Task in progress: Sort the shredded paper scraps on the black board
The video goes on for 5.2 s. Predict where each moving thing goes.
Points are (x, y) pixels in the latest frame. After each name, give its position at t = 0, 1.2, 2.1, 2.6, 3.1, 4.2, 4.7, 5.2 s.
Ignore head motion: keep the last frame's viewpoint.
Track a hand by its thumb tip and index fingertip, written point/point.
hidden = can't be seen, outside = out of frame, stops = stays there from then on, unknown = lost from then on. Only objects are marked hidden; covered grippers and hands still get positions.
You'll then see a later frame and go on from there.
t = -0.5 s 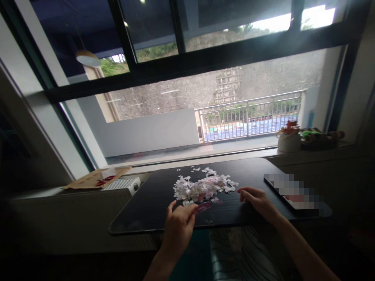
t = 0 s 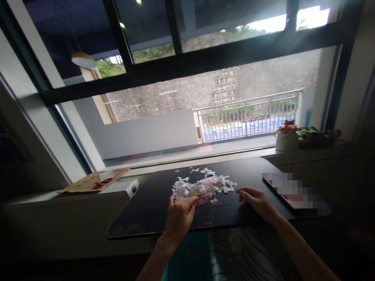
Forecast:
pink transparent protractor: (202, 200) (200, 207) (201, 212) (210, 217) (212, 224) (212, 220) (227, 190) (231, 201)
left hand: (194, 202)/(201, 199) (191, 211)/(198, 208) (192, 217)/(198, 214) (199, 222)/(206, 219) (199, 228)/(206, 225) (201, 227)/(209, 224) (191, 199)/(195, 196) (174, 201)/(177, 195)
right hand: (239, 190)/(236, 194) (239, 190)/(236, 194) (239, 190)/(236, 194) (239, 190)/(236, 193) (239, 190)/(236, 193) (235, 194)/(231, 196) (231, 192)/(229, 191) (239, 202)/(237, 201)

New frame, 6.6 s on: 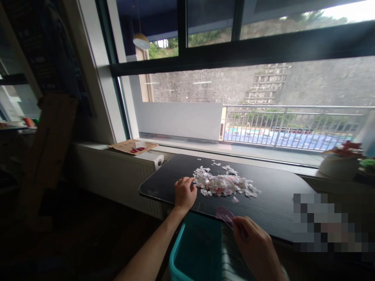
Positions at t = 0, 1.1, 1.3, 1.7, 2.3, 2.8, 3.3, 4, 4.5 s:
pink transparent protractor: (226, 217) (243, 204) (242, 205) (244, 206) (243, 207) (229, 214) (221, 220) (243, 199) (239, 202)
right hand: (237, 223)/(234, 227) (254, 210)/(248, 209) (253, 210)/(248, 209) (254, 212)/(249, 210) (251, 214)/(246, 212) (240, 222)/(235, 221) (235, 228)/(229, 224) (251, 207)/(246, 204) (246, 209)/(241, 207)

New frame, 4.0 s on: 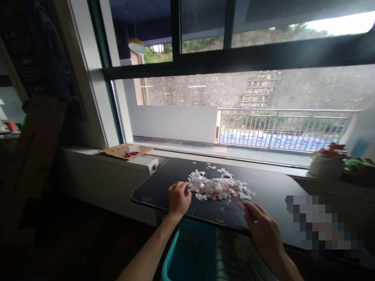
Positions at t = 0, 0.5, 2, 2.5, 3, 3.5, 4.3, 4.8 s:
pink transparent protractor: (238, 203) (234, 206) (220, 219) (228, 207) (219, 213) (216, 220) (251, 192) (249, 193)
left hand: (187, 190)/(190, 185) (187, 190)/(190, 185) (187, 190)/(190, 185) (187, 190)/(190, 185) (187, 190)/(190, 186) (187, 190)/(191, 186) (216, 192)/(220, 187) (223, 196)/(226, 190)
right hand: (246, 211)/(241, 207) (241, 213)/(236, 210) (230, 226)/(226, 224) (236, 213)/(232, 211) (228, 216)/(224, 216) (230, 224)/(226, 224) (259, 195)/(255, 192) (258, 197)/(253, 192)

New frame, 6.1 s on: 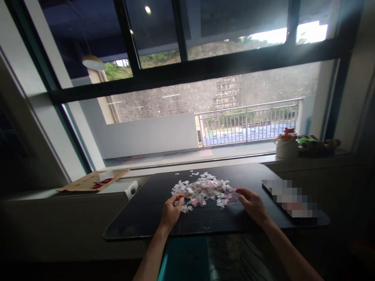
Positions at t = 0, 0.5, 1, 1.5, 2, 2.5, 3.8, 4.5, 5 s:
pink transparent protractor: (231, 194) (229, 198) (229, 208) (224, 205) (222, 210) (208, 227) (229, 207) (227, 214) (230, 217)
right hand: (241, 195)/(236, 191) (238, 197)/(233, 194) (237, 200)/(231, 199) (232, 203)/(229, 201) (231, 212)/(229, 211) (216, 226)/(215, 226) (236, 203)/(233, 203) (235, 207)/(231, 208) (237, 209)/(233, 211)

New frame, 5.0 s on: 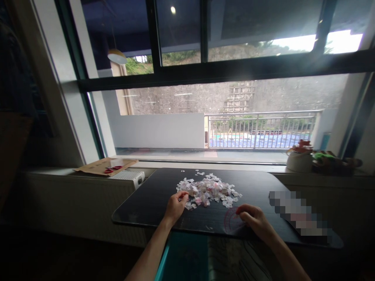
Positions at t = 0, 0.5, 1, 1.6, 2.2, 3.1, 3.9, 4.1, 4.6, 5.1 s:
pink transparent protractor: (233, 221) (236, 203) (235, 203) (233, 205) (235, 204) (235, 204) (237, 221) (237, 222) (232, 208) (234, 210)
right hand: (241, 214)/(237, 215) (243, 204)/(239, 201) (243, 204)/(239, 201) (240, 205)/(236, 202) (242, 205)/(238, 203) (243, 205)/(240, 203) (245, 210)/(241, 215) (244, 213)/(240, 217) (241, 208)/(236, 206) (242, 207)/(237, 206)

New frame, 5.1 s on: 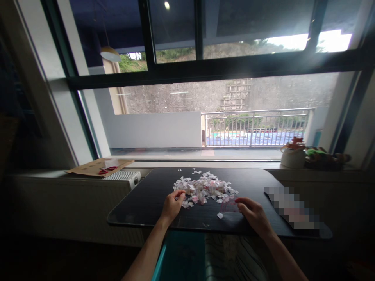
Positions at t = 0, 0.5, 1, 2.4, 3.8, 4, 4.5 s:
pink transparent protractor: (230, 207) (232, 203) (230, 205) (235, 200) (234, 201) (231, 200) (230, 204)

